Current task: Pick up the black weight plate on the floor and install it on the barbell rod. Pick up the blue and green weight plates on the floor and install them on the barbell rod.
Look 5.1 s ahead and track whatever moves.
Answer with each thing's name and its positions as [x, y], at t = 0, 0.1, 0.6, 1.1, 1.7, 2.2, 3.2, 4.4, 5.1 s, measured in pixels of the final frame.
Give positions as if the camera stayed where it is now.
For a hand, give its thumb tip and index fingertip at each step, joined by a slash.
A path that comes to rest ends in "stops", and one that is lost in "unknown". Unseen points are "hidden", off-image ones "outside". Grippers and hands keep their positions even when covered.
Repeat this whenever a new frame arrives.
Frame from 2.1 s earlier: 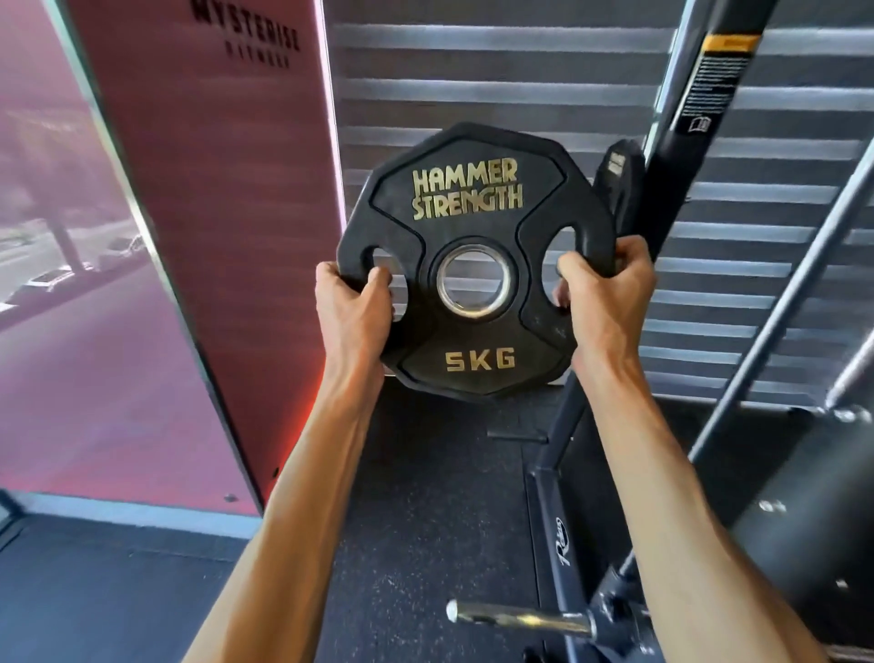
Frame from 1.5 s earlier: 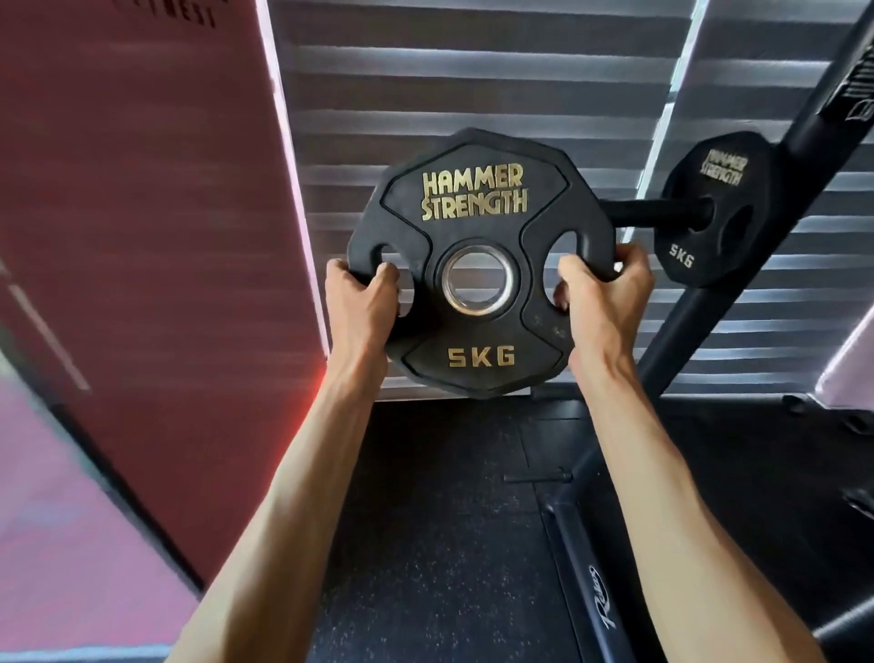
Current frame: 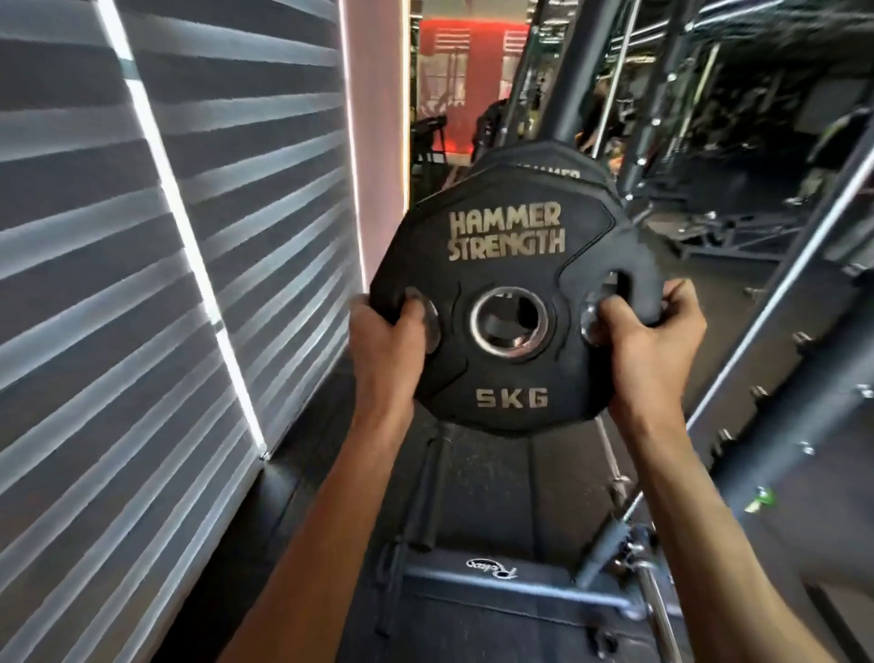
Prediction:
black 5 kg weight plate: [511, 309] [534, 305] [549, 289] [541, 257] [533, 250] [523, 246] hidden hidden hidden
left hand: [415, 298]/[403, 296] [437, 286]/[423, 284] [455, 265]/[434, 253] [468, 218]/[447, 202] [464, 279]/[435, 265] [591, 576]/[596, 595] outside [871, 461]/outside [808, 408]/[811, 413]
right hand: [604, 300]/[633, 299] [631, 298]/[664, 307] [618, 301]/[632, 286] [581, 289]/[586, 286] [575, 362]/[587, 358] [675, 621]/[669, 626] outside outside [834, 419]/[836, 417]

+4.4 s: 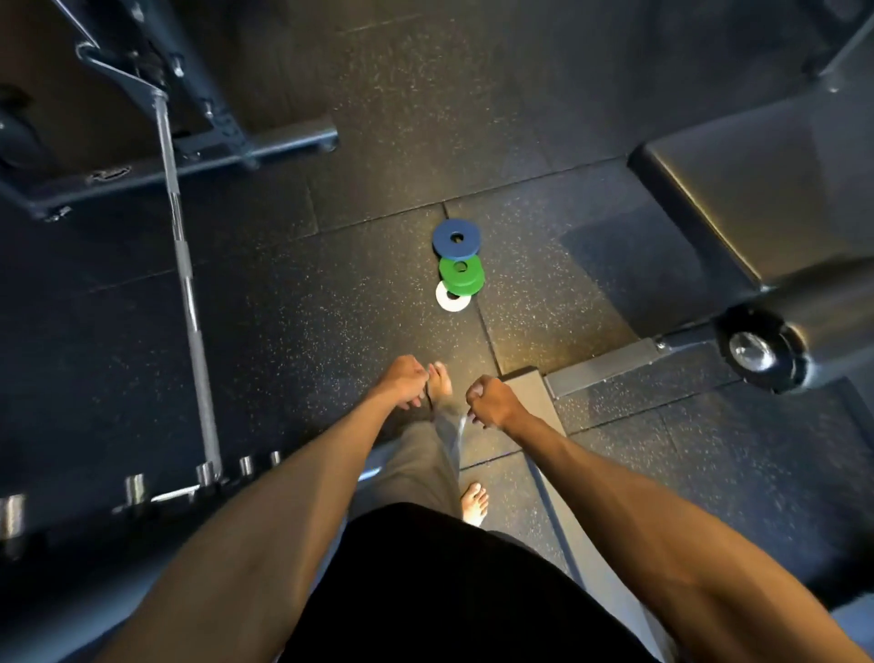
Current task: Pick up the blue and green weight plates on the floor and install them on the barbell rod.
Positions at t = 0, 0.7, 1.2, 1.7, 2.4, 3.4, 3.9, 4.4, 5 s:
blue weight plate: [456, 238] [456, 238] [456, 238] [456, 236] [473, 221] [348, 215] [306, 337] [331, 565] outside
green weight plate: [460, 268] [460, 268] [460, 268] [459, 272] [452, 238] [324, 275] [344, 409] [428, 560] outside
left hand: [424, 370]/[425, 378] [443, 218]/[446, 226] [447, 254]/[449, 260] [452, 271]/[437, 272] [454, 246]/[446, 243] [305, 276]/[290, 278] [305, 415]/[288, 408] [350, 655]/[349, 607] outside
right hand: [471, 397]/[468, 401] [474, 225]/[472, 226] [469, 242]/[468, 247] [453, 257]/[449, 240] [458, 218]/[467, 220] [305, 216]/[323, 216] [253, 349]/[268, 341] [269, 614]/[285, 593] outside

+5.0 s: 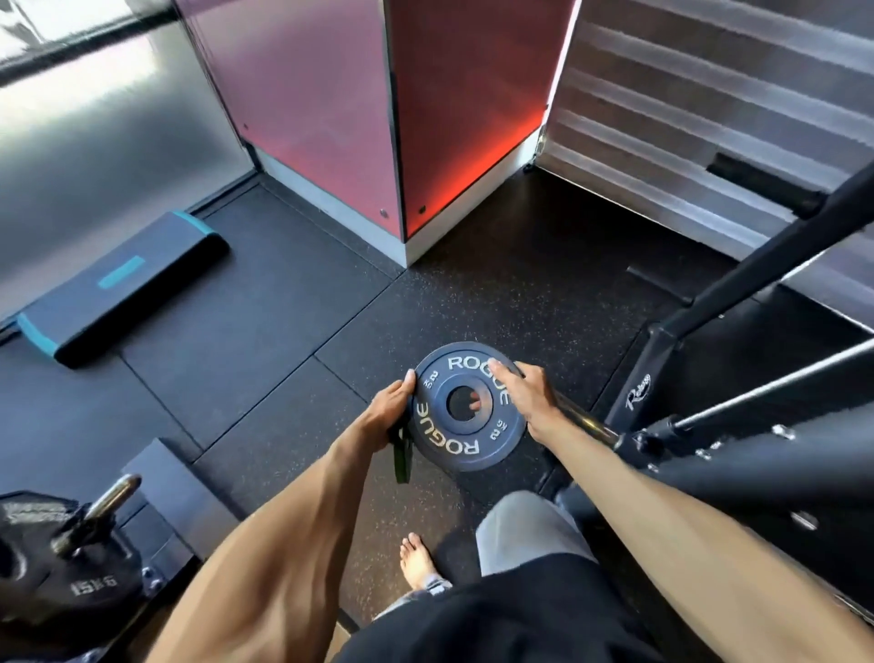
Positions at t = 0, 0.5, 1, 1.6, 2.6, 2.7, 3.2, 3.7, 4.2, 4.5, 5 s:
blue weight plate: [466, 406] [443, 277] [490, 181] [574, 145] [710, 156] [711, 157] [765, 152] [803, 179] stops
green weight plate: [402, 448] [388, 303] [440, 183] [534, 126] [676, 134] [681, 134] [685, 143] [698, 145] [706, 146] [720, 137] [770, 149]
left hand: [418, 369]/[428, 391] [410, 250]/[415, 273] [474, 155]/[474, 177] [582, 113]/[572, 139] [730, 140]/[698, 171] [731, 143]/[700, 171] [707, 156]/[710, 169] [713, 156]/[709, 167] [714, 154]/[707, 164] [718, 154]/[712, 152] [771, 159]/[767, 166]
right hand: [484, 363]/[489, 379] [463, 235]/[468, 258] [519, 155]/[516, 169] [606, 126]/[599, 133] [743, 124]/[741, 128] [744, 126]/[742, 130] [777, 141]/[782, 147] [824, 163]/[834, 175] [675, 183]/[693, 188] [695, 167]/[692, 178] [747, 189]/[739, 201]

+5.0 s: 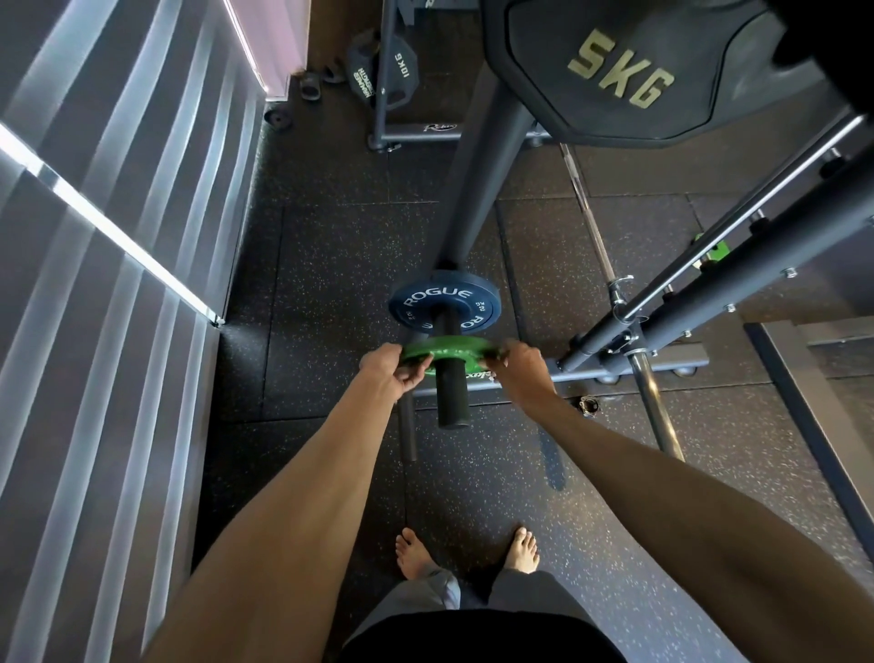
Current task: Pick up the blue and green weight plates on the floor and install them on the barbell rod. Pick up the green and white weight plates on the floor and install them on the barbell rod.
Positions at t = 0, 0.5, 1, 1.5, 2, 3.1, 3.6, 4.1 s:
green weight plate: [451, 357] [448, 315] [440, 314] stops
left hand: [405, 355]/[417, 355] [409, 329]/[420, 321] [620, 426]/[626, 437] [860, 571]/[844, 575] outside outside outside [827, 171]/[819, 180]
right hand: [485, 359]/[498, 360] [486, 323]/[503, 333] [661, 452]/[652, 456] outside outside outside outside [846, 173]/[839, 179]

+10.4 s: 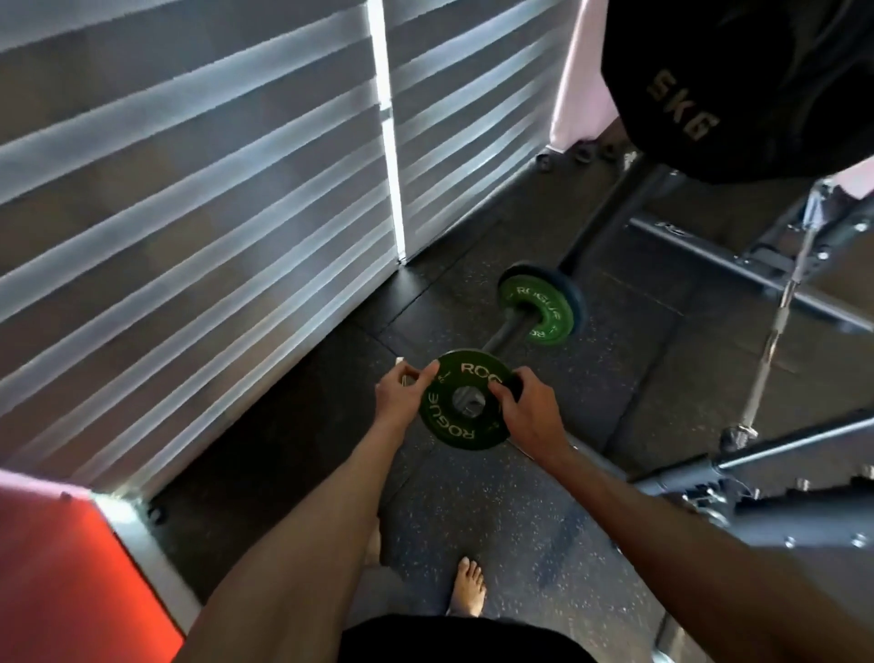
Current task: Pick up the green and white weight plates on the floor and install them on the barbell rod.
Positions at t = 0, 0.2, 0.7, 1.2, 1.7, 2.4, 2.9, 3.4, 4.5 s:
green weight plate: [468, 399] [477, 373] [470, 356] [478, 344] [513, 310] [521, 302] stops
small white weight plate: [402, 369] [420, 339] [438, 321] hidden hidden [437, 330] [443, 365] [478, 365] [527, 309]
left hand: [437, 365]/[427, 382] [454, 336]/[440, 355] [459, 329]/[451, 343] [465, 338]/[471, 321] [499, 303]/[492, 292] [458, 312]/[454, 307] [460, 332]/[459, 351] [474, 352]/[466, 345] [520, 293]/[508, 295]
right hand: [493, 383]/[504, 385] [503, 365]/[515, 370] [495, 370]/[506, 373] [501, 356]/[521, 354] [545, 332]/[555, 327] [534, 333]/[568, 338] [473, 363]/[470, 380] [493, 369]/[505, 377] [544, 314]/[543, 338]

